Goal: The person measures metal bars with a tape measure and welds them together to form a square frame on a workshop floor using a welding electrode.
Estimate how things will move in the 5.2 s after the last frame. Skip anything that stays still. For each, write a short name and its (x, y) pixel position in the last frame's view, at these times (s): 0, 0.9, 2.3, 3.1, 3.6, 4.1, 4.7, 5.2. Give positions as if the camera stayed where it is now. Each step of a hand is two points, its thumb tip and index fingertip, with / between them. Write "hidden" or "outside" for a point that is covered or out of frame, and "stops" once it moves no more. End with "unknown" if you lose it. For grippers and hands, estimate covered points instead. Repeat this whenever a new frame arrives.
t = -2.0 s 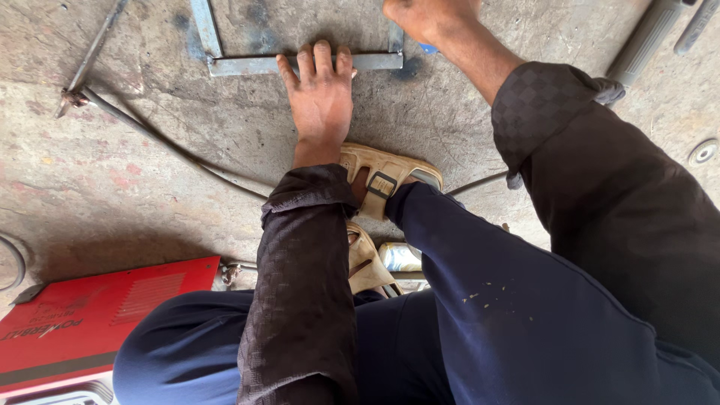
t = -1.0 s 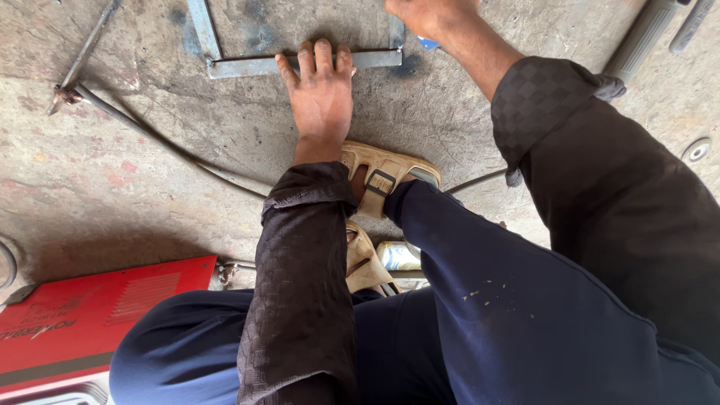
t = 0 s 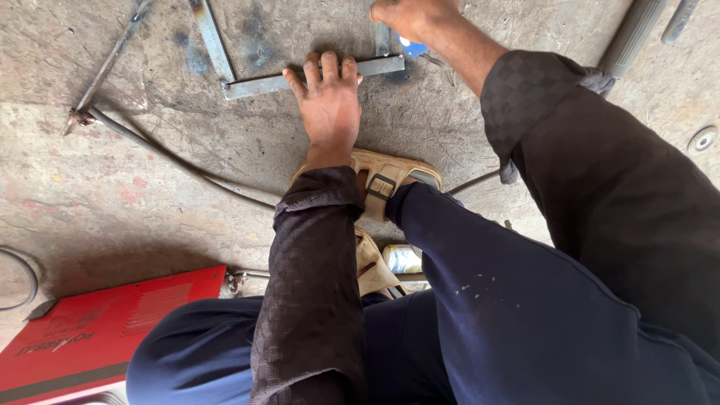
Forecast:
square metal frame: (299, 34) (304, 39) (308, 36) (304, 22) (304, 22) (304, 22) (287, 4) (300, 50)
blue tape measure: (413, 46) (427, 51) (442, 34) (402, 104) (425, 121) (437, 148) (398, 101) (400, 134)
left hand: (359, 80)/(347, 65) (355, 80)/(346, 65) (364, 79)/(350, 67) (397, 84)/(397, 84) (429, 100)/(411, 106) (321, 23)/(305, 25) (342, 85)/(334, 70) (343, 74)/(336, 57)
right hand: (375, 16)/(391, 18) (389, 15)/(407, 27) (393, 8)/(404, 13) (400, 79)/(393, 75) (417, 136)/(423, 80) (424, 157)/(426, 151) (381, 80)/(380, 81) (386, 121)/(390, 112)

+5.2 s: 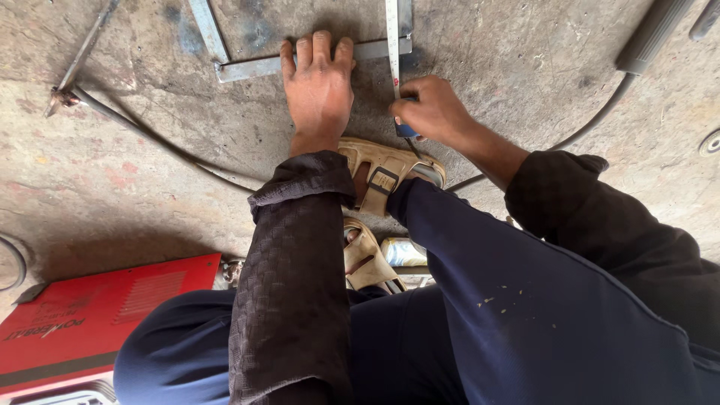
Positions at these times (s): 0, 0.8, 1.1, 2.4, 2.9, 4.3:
square metal frame: (306, 30) (302, 2) outside (303, 17) (298, 8) (316, 12)
blue tape measure: (406, 124) (430, 114) (466, 134) (488, 114) (488, 114) (424, 90)
welding electrode holder with rod: (657, 29) (657, 29) (657, 29) (695, 4) outside (684, 119)
left hand: (350, 58)/(343, 40) (349, 61)/(343, 42) (350, 60)/(344, 41) (399, 69)/(392, 22) (403, 72)/(389, 25) (404, 64)/(410, 69)
right hand: (393, 110)/(397, 100) (418, 109)/(421, 102) (456, 123)/(458, 117) outside outside (439, 62)/(430, 43)

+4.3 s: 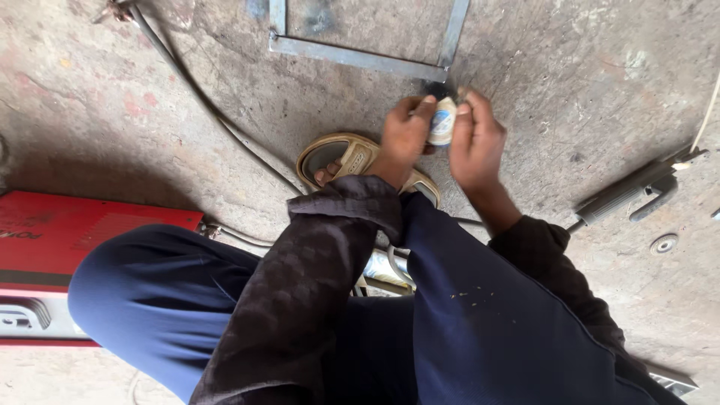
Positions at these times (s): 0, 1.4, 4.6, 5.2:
square metal frame: (367, 28) (362, 30) outside outside
blue tape measure: (443, 123) (516, 62) outside (529, 197)
left hand: (431, 96)/(434, 102) (342, 71)/(353, 88) (342, 73)/(348, 99) (341, 62)/(340, 88)
right hand: (462, 102)/(459, 84) (491, 57)/(497, 57) outside (543, 172)/(548, 171)

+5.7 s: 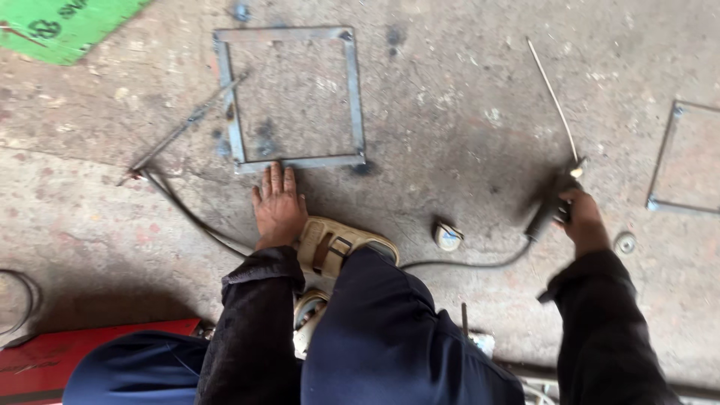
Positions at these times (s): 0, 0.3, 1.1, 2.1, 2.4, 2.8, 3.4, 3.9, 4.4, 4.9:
welding electrode holder with rod: (556, 201) (586, 210) (509, 271) (506, 267) (534, 260) (523, 273) (510, 269) stops
right hand: (565, 187)/(560, 188) (610, 212)/(579, 196) (492, 301)/(522, 257) (488, 305)/(514, 248) (521, 285)/(546, 234) (499, 307)/(537, 256) (493, 308)/(522, 252) stops

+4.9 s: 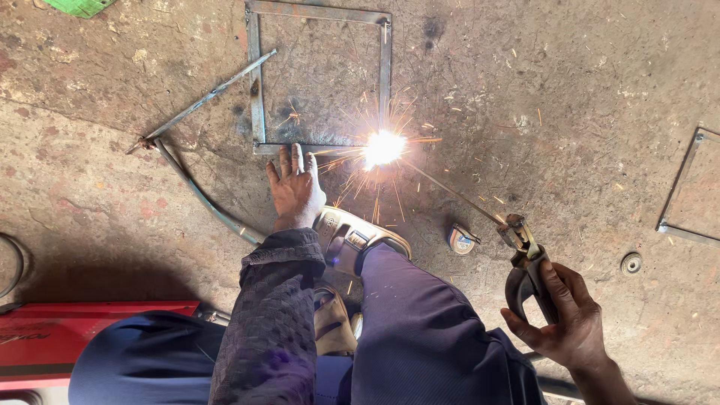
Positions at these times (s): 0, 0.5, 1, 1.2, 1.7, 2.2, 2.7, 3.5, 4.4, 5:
square metal frame: (319, 79) (319, 79) (319, 79) (319, 79) (319, 79) (313, 79) (304, 73) (298, 78) stops
blue tape measure: (461, 240) (461, 240) (461, 240) (461, 240) (461, 240) (461, 240) (461, 240) (461, 240) (389, 146) (393, 88)
welding electrode holder with rod: (530, 276) (593, 234) (554, 226) (570, 204) stops
left hand: (314, 185)/(307, 151) (316, 182)/(306, 152) (303, 181)/(301, 149) (304, 176)/(296, 149) (227, 84)/(205, 64) (238, 36)/(228, 39) (218, 50)/(226, 35) (201, 72)/(198, 46) (367, 136)/(370, 140) (349, 85)/(357, 80)
right hand: (505, 312)/(545, 259) (589, 242)/(623, 219) (569, 229)/(588, 231) (513, 219)/(522, 209) (384, 44)/(394, 57) (380, 42)/(380, 44) (375, 45)/(374, 46) (377, 43)/(387, 43) (370, 146)/(380, 94) (367, 86)/(364, 55)

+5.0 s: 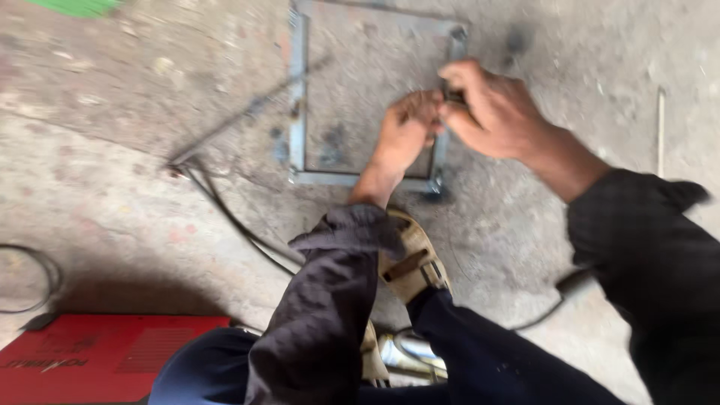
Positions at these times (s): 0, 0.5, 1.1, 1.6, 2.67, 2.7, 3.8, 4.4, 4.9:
square metal frame: (374, 99) (374, 99) (374, 99) (374, 99) (374, 99) (374, 99) (367, 85) stops
blue tape measure: (452, 99) (578, 68) (546, 51) (519, 53) (516, 41) (519, 42) (400, 74) (432, 66) (416, 67)
left hand: (430, 103)/(437, 98) (307, 65)/(318, 70) (388, 136)/(382, 138) (394, 146)/(384, 148) (392, 146)/(385, 151) (391, 146)/(384, 152) (394, 176)/(379, 164) stops
right hand: (453, 107)/(458, 76) (551, 69)/(553, 67) (525, 49)/(531, 47) (507, 48)/(514, 48) (510, 31)/(510, 30) (510, 27)/(508, 27) (389, 67)/(397, 65) (419, 65)/(426, 62) (397, 62)/(404, 61)

